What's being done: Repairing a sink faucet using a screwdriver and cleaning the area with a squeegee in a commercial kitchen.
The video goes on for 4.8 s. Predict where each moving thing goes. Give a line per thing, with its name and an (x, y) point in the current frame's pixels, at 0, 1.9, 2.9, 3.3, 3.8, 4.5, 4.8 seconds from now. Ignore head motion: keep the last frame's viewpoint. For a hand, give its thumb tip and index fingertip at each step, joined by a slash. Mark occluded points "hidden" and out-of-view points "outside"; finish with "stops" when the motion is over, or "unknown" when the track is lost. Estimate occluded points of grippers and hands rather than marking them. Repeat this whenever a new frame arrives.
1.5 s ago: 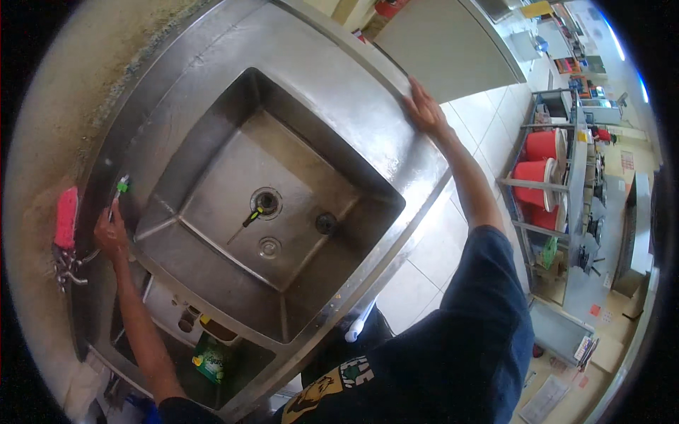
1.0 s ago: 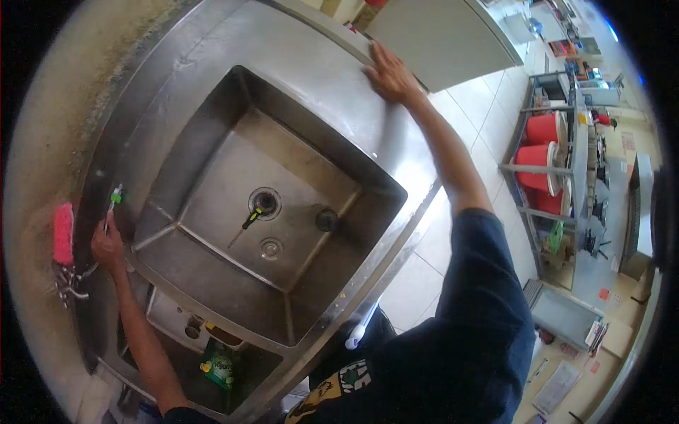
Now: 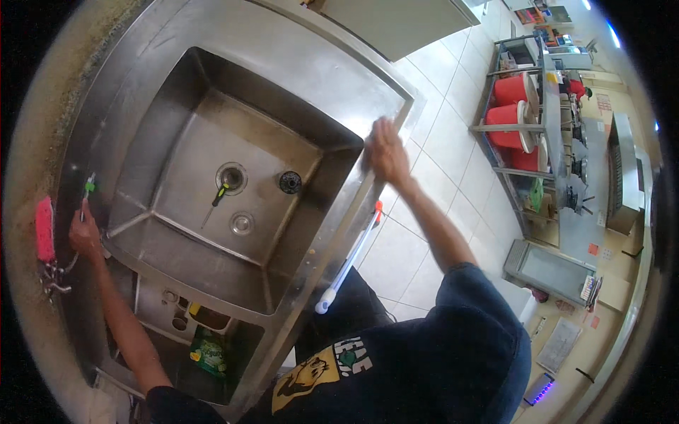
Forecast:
swivel faucet spout with green nozzle: (82, 217) (71, 212) hidden hidden hidden (78, 204) (77, 204)
left hand: (87, 196)/(79, 207) (83, 192)/(72, 189) (83, 198)/(80, 207) unknown
right hand: (371, 141)/(379, 121) (234, 293)/(240, 260) (257, 314)/(238, 292) (241, 340)/(223, 320) (287, 222)/(315, 184) (341, 164)/(363, 140) (287, 248)/(318, 216)

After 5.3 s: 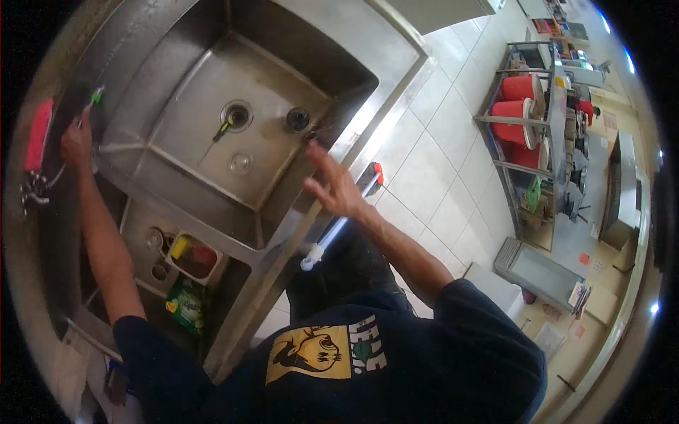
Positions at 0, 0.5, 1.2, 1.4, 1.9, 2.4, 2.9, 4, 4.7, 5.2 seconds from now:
swivel faucet spout with green nozzle: (77, 127) (77, 132) (76, 133) (76, 132) (69, 141) (71, 186) (75, 190) (86, 182) stops
left hand: (87, 104)/(75, 114) (82, 114)/(75, 125) (81, 119)/(76, 131) (84, 119)/(78, 131) (87, 126)/(86, 137) (109, 175)/(107, 180) (109, 205)/(105, 207) (110, 169)/(111, 168) (146, 214)/(145, 217) (149, 247)/(148, 246)
right hand: (314, 170)/(326, 135) (398, 33)/(425, 30) (390, 38)/(416, 32) outside (183, 12)/outside (119, 76)/(117, 60) (86, 143)/(75, 155) (52, 169)/(46, 161) (129, 113)/(128, 108) (231, 135)/(223, 127)

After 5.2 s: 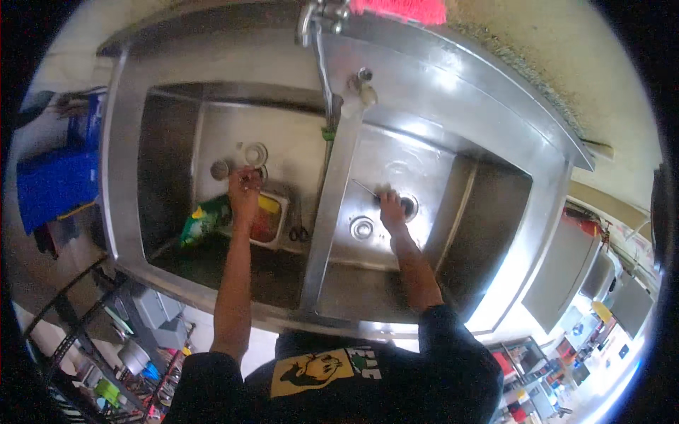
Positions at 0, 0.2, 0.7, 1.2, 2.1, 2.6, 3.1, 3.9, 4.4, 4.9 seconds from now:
black and green screwdriver: (378, 196) (417, 202) (405, 58) (407, 48) (411, 44) (407, 39) (412, 40) (410, 39) (395, 39) (387, 41)
left hand: (254, 169)/(253, 166) (250, 140)/(247, 135) (321, 16)/(310, 4) (304, 15)/(293, 5) (308, 28)/(293, 3) (317, 5)/outside (334, 4)/outside (313, 24)/(280, 1) (319, 2)/outside (314, 6)/outside
right hand: (381, 202)/(385, 191) (405, 202)/(409, 192) (418, 74)/(421, 62) (418, 61)/(423, 48) (409, 47)/(413, 41) (404, 47)/(416, 41) (406, 43)/(412, 44) (400, 42)/(409, 39) (397, 41)/(405, 40) (385, 38)/(399, 48)

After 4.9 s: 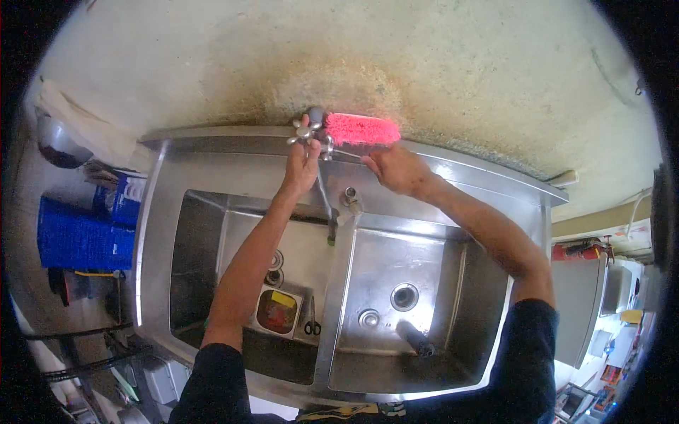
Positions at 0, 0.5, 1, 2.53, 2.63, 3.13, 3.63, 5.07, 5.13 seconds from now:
black and green screwdriver: (367, 159) (364, 157) (382, 156) (375, 169) (374, 170) (366, 162) (381, 161) (378, 148) (379, 149)
left hand: (316, 137)/(309, 118) (310, 138)/(303, 123) (325, 157)/(331, 127) (316, 157)/(332, 138) (316, 156)/(332, 140) (315, 153)/(327, 143) (322, 161)/(331, 134) stops
right hand: (366, 157)/(378, 161) (366, 158)/(375, 166) (388, 152)/(371, 149) (381, 177)/(390, 178) (378, 175)/(389, 178) (383, 177)/(388, 171) (379, 170)/(390, 159) (382, 149)/(389, 153) (383, 151)/(390, 153)

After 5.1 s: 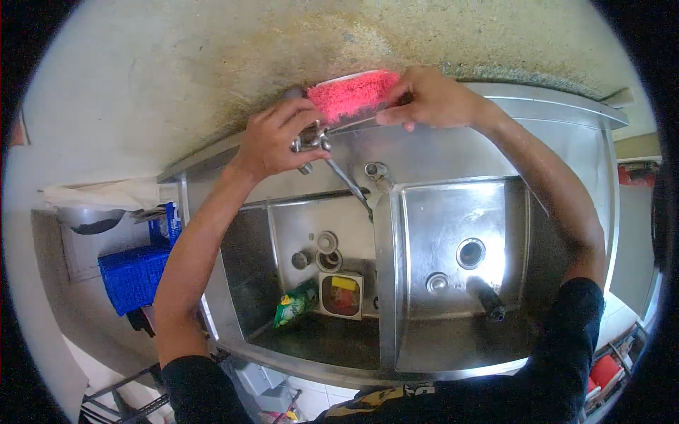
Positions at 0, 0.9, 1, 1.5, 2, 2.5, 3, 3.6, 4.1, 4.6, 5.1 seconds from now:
black and green screwdriver: (379, 116) (383, 112) (384, 114) (384, 122) (393, 121) (404, 121) (396, 126) (392, 119) (388, 127) (388, 121) (391, 112)
left hand: (325, 151)/(319, 115) (326, 142)/(318, 112) (326, 143)/(318, 112) (334, 162)/(315, 109) (331, 140)/(310, 107) (308, 112)/(306, 106) (305, 118)/(305, 109) (302, 116)/(302, 112) (301, 115)/(306, 107) stops
right hand: (384, 119)/(397, 115) (388, 118)/(400, 111) (390, 117)/(400, 108) (398, 128)/(397, 111) (398, 122)/(401, 111) (394, 112)/(415, 135) (398, 132)/(404, 121) (406, 125)/(401, 110) (388, 141)/(390, 136) (385, 132)/(385, 124) (395, 120)/(407, 110)

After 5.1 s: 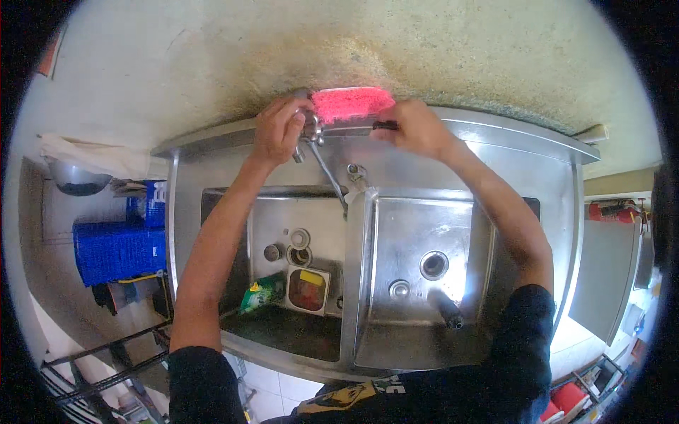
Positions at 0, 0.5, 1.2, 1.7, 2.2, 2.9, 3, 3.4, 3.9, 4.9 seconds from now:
black and green screwdriver: (375, 125) (372, 135) (403, 145) (418, 149) stops
left hand: (306, 113)/(310, 105) (303, 115)/(307, 103) (290, 122)/(286, 106) (262, 133)/(266, 116) (187, 157)/(190, 119) (252, 121)/(264, 83) (252, 121)/(262, 84) (240, 159)/(241, 122) (256, 321)/(244, 314) (274, 376)/(274, 375)
right hand: (377, 131)/(387, 125) (365, 131)/(377, 143) (402, 150)/(407, 146) (419, 148)/(424, 131) (500, 160)/(515, 109) (320, 95)/(322, 68) (319, 96)/(319, 68) (360, 97)/(355, 79) (447, 293)/(445, 290) (437, 348)/(436, 342)

